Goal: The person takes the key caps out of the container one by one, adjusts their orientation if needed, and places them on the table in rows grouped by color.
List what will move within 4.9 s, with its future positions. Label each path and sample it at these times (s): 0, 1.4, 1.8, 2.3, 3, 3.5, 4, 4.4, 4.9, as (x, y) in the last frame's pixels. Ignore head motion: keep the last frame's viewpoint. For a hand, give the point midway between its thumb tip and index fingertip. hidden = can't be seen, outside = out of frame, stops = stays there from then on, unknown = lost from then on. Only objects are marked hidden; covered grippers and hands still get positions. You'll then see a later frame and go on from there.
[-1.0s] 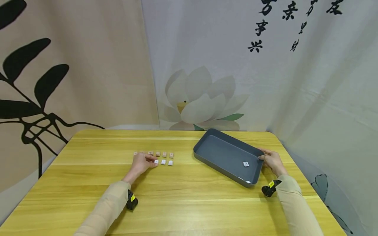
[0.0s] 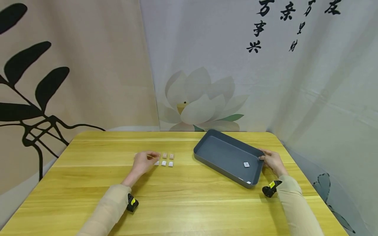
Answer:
white key cap: hidden hidden hidden hidden (242, 170) (242, 170) (240, 170) (241, 168) (232, 166)
left hand: (157, 157) (247, 179) (246, 181) (244, 179) (240, 173) (240, 172) (240, 174) (240, 171) (233, 167)

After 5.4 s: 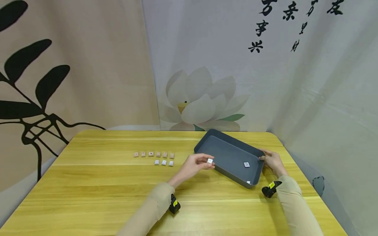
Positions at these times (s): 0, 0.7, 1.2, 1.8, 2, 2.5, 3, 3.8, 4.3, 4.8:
white key cap: (210, 161) (180, 154) (159, 153) (152, 162) stops
left hand: (210, 161) (179, 155) (158, 154) (150, 162) (150, 162) (149, 162) (148, 162) (171, 150) (211, 159) (237, 169)

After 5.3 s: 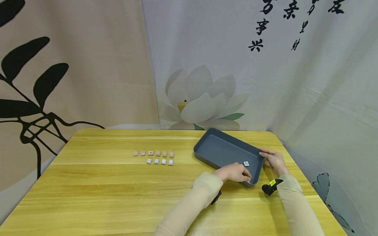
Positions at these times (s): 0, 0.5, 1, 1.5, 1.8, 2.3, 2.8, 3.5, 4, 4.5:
white key cap: (249, 182) (249, 182) (249, 181) (248, 174) (247, 169) (240, 164) (226, 159) (197, 159) (172, 158) (145, 159)
left hand: (247, 180) (247, 181) (247, 179) (246, 175) (246, 170) (238, 164) (225, 160) (196, 158) (169, 158) (142, 158)

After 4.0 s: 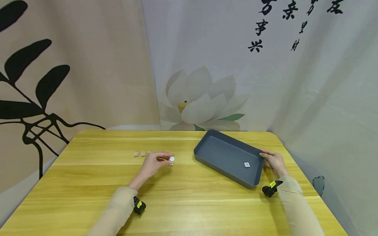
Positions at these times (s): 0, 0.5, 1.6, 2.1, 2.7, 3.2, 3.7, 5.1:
white key cap: (172, 159) (145, 159) (142, 161) stops
white key cap: (247, 165) (247, 165) (247, 165) (247, 165) (247, 165) (246, 167) (245, 169) (221, 159)
left hand: (169, 158) (142, 159) (140, 160) (182, 153) (241, 164) (247, 169) (243, 171) (221, 161)

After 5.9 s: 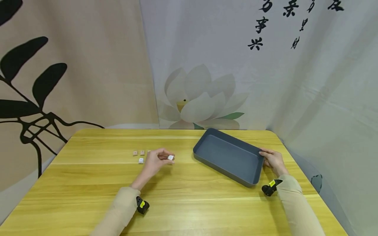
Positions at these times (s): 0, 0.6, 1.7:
white key cap: (171, 157) (138, 156) (134, 160)
left hand: (170, 158) (136, 155) (130, 161)

